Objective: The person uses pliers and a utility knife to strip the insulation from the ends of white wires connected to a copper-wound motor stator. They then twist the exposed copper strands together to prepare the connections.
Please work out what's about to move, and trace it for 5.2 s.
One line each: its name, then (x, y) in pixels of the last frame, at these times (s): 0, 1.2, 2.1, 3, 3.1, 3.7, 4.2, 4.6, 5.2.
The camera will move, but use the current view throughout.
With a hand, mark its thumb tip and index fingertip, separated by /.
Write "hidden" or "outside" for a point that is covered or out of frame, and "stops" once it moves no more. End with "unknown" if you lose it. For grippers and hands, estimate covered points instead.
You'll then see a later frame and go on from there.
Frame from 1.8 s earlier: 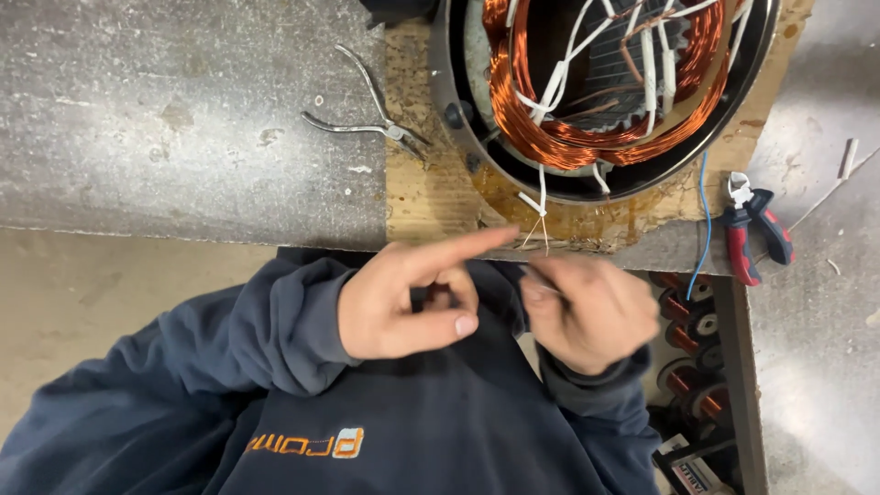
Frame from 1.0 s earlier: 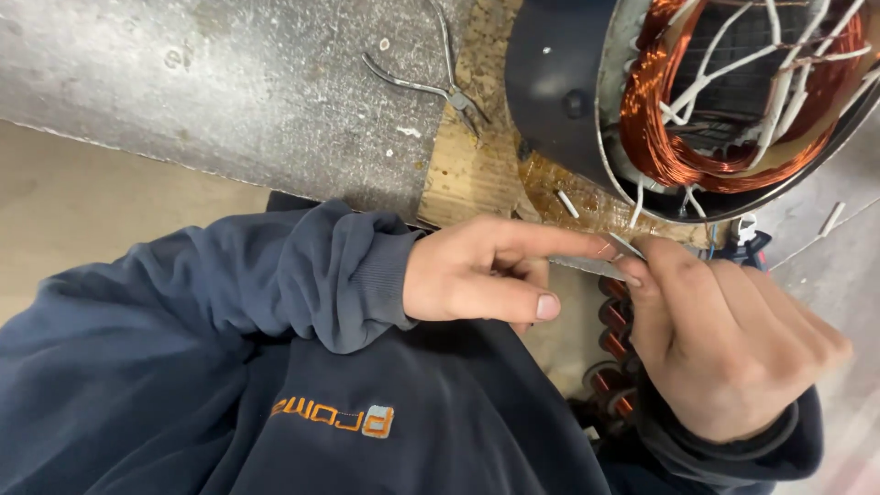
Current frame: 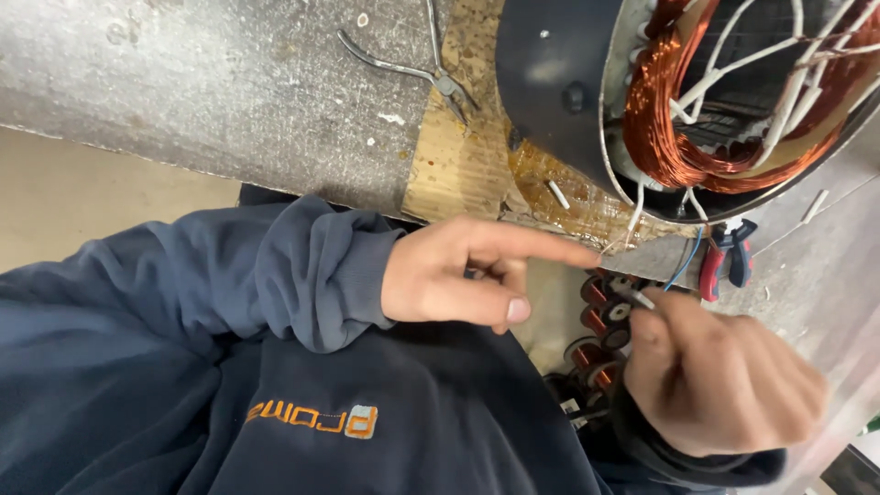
flat metal utility knife blade: (639, 298) hidden (607, 285) (608, 290) (621, 287) (597, 276) (579, 268) (546, 267) (497, 266)
white-sleeved lead with forked copper ends: (637, 212) (637, 212) (625, 231) (639, 233) (642, 234) (636, 236) (633, 230) stops
left hand: (519, 320)/(590, 267) (524, 299)/(586, 244) (539, 269)/(629, 274) (538, 298)/(623, 289) (551, 290)/(641, 276) (521, 316)/(592, 333) (553, 298)/(631, 281) (552, 324)/(605, 319) (561, 302)/(630, 284)
right hand: (634, 309)/(652, 299) (604, 298)/(614, 284) (587, 278)/(591, 265) (584, 292)/(590, 279) (603, 289)/(622, 286) (560, 331)/(579, 332) (548, 258)/(556, 249) (526, 301)/(530, 280) (541, 268)/(506, 250)

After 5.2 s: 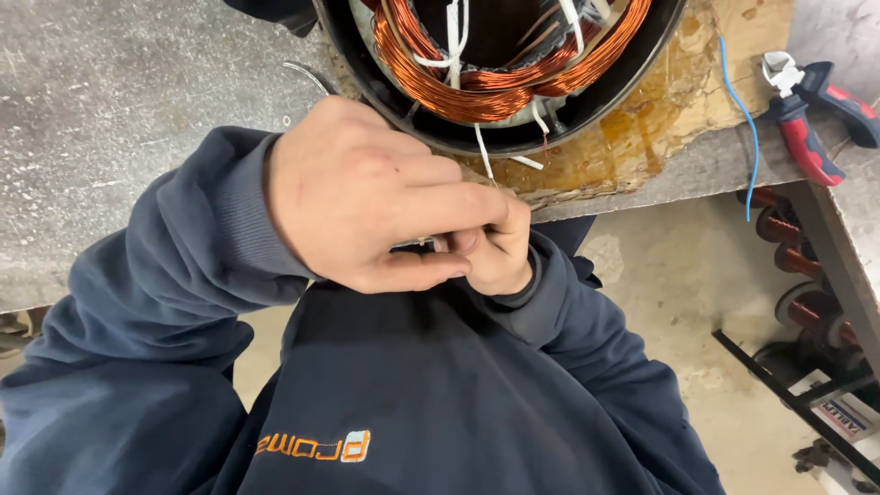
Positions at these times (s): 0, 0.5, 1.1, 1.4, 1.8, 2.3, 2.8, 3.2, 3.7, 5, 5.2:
flat metal utility knife blade: (424, 243) hidden hidden hidden (456, 247) (514, 210) (512, 223) (510, 235) (507, 249) (653, 126) (661, 129)
white-sleeved lead with forked copper ends: (485, 157) (472, 152) (475, 146) (470, 145) (481, 151) (479, 153) (493, 144) (479, 157) (478, 169) (478, 169) (473, 161)
left hand: (453, 256)/(498, 208) (468, 248)/(493, 211) (460, 238)/(492, 195) (462, 234)/(482, 192) (433, 258)/(443, 218) (448, 236)/(485, 200) (447, 280)/(489, 227) (438, 276)/(489, 198) (433, 266)/(493, 229) (515, 244)/(568, 240) (514, 177)/(568, 162)
right hand: (459, 228)/(437, 225) (467, 227)/(450, 209) (462, 208)/(461, 211) (459, 209)/(467, 209) (457, 251)/(463, 234) (473, 214)/(499, 209) (480, 242)/(488, 229) (487, 210)/(507, 202) (488, 260)/(502, 238) (672, 134)/(634, 145) (677, 140)/(637, 146)

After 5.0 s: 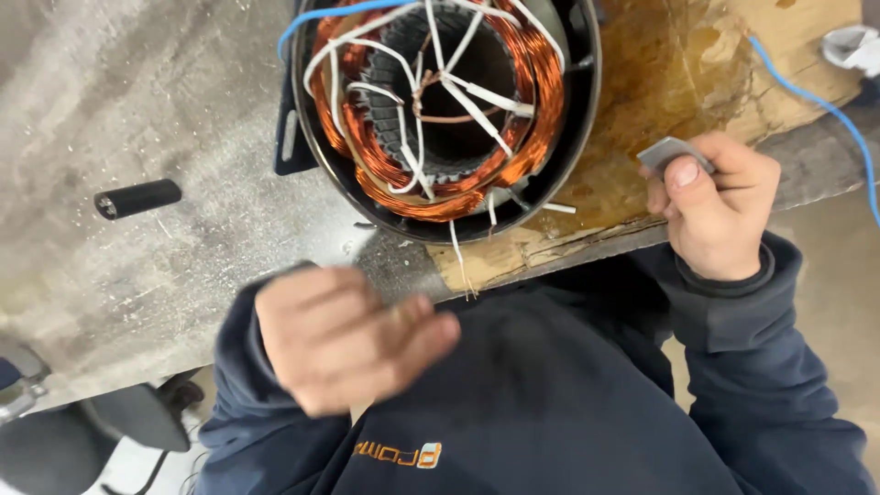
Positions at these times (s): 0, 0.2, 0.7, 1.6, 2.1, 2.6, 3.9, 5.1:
flat metal utility knife blade: (672, 154) (676, 158) (653, 186) (660, 178) hidden hidden hidden hidden
white-sleeved lead with forked copper ends: (458, 252) (444, 232) (441, 233) (478, 275) (492, 260) (502, 248) (483, 208) (484, 222)
left hand: (429, 322)/(450, 324) (428, 263)/(457, 252) (452, 260)/(481, 255) (457, 258)/(455, 234) (409, 220)/(413, 197) (398, 235)/(415, 221) (427, 234)/(411, 219) (426, 229)/(414, 210)
right hand: (687, 163)/(661, 174) (687, 172)/(661, 176) (656, 188)/(642, 197) (650, 185)/(643, 185) (628, 179)/(629, 172) (644, 155)/(644, 138) (466, 220)/(468, 205) (464, 230)/(466, 213)

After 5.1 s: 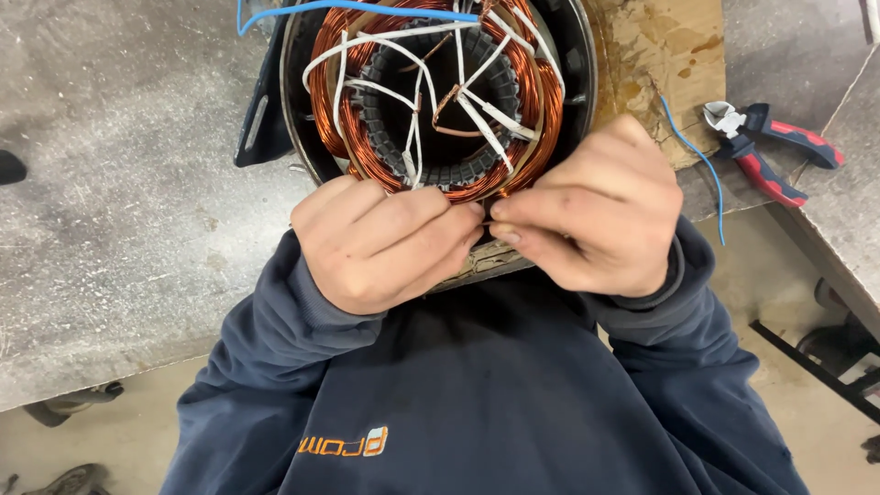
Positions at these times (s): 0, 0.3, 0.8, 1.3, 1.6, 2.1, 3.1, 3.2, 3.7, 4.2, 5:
short blue insulated wire: (707, 165) (707, 165) hidden hidden hidden (669, 122) (652, 262) (595, 259) (516, 218) (511, 213) hidden
white-sleeved lead with forked copper ends: (487, 220) (489, 226) (475, 221) (468, 215) (465, 213) (479, 210) (484, 219) stops
left hand: (463, 223)/(470, 202) (466, 223)/(466, 206) (455, 221)/(459, 209) (449, 213)/(449, 225) (445, 215)/(453, 235) (461, 216)/(461, 227) (470, 234)/(471, 228) (473, 240)/(474, 231) (479, 239)/(475, 226) (477, 234)/(472, 220) (463, 234)/(463, 220)
right hand: (496, 224)/(508, 205) (513, 233)/(535, 209) (491, 219)/(481, 207) (491, 210)/(481, 197) (494, 202)/(483, 191) (650, 173)/(654, 152) (664, 246)/(672, 239) (600, 274)/(612, 261) (506, 248)/(511, 231) (502, 245)/(501, 231) (498, 236)/(496, 218)

